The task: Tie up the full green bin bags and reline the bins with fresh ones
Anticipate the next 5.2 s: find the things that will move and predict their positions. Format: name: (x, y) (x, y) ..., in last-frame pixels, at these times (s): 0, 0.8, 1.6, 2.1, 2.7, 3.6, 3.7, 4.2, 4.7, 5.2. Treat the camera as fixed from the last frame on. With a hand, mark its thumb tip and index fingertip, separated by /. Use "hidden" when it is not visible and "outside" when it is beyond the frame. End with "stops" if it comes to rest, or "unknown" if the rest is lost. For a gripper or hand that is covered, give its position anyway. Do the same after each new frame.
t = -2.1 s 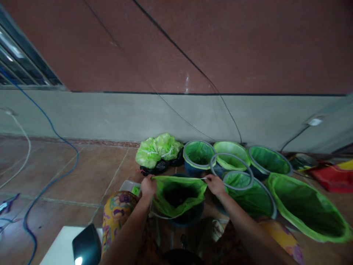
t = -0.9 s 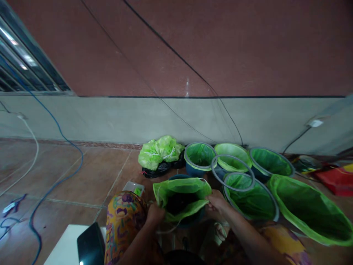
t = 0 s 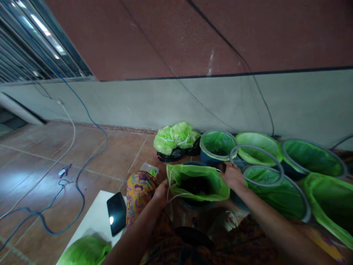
left hand: (171, 180)/(174, 182) (172, 180)/(172, 181) (181, 186)/(181, 186) unknown
right hand: (218, 171)/(218, 167) (195, 172)/(194, 174) (196, 174)/(196, 175) (185, 185)/(181, 185) (218, 168)/(216, 170) (211, 157)/(209, 161) (210, 159)/(209, 163) (197, 159)/(199, 167) (209, 166)/(208, 162) (204, 171)/(203, 176)

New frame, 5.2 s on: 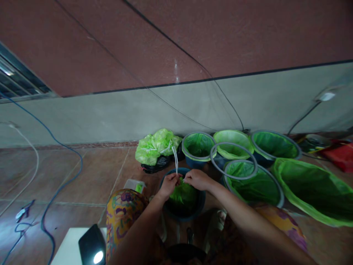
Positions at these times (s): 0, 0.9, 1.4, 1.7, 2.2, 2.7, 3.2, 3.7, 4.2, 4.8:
left hand: (181, 175)/(183, 179) (184, 179)/(185, 187) (184, 186)/(186, 184) (182, 187)/(187, 186) (178, 185)/(183, 183) (179, 185)/(183, 186) (179, 185)/(182, 188) (178, 185)/(181, 190) (184, 186)/(187, 189) (177, 185)/(179, 188)
right hand: (186, 179)/(186, 184) (183, 177)/(182, 181) (188, 176)/(186, 178) (182, 182)/(177, 185) (181, 187)/(179, 187) unknown

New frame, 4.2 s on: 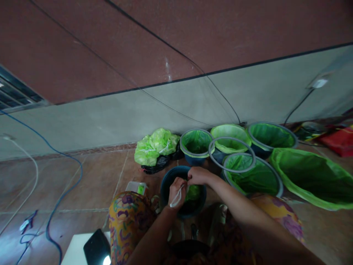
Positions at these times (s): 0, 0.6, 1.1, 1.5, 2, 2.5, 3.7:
left hand: (184, 184)/(187, 187) (178, 183)/(179, 186) (181, 177)/(179, 185) (187, 180)/(187, 184) (180, 176)/(180, 179) (181, 182)/(178, 181) (179, 177)/(181, 178)
right hand: (189, 184)/(189, 183) (194, 175)/(198, 177) (189, 174)/(194, 178) (181, 165)/(180, 173) (184, 178)/(183, 181) (184, 184)/(184, 186) (182, 177)/(182, 184)

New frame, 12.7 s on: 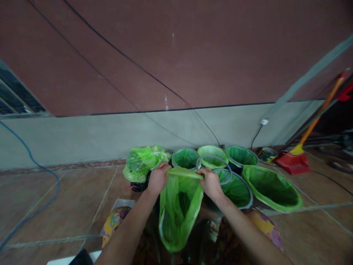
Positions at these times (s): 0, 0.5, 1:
empty green bin liner: (179, 206) (182, 181) (187, 198)
left hand: (166, 173)/(173, 168) (140, 179)/(140, 171) (152, 199)/(153, 185)
right hand: (202, 179)/(195, 175) (228, 170)/(222, 165) (221, 207)/(212, 200)

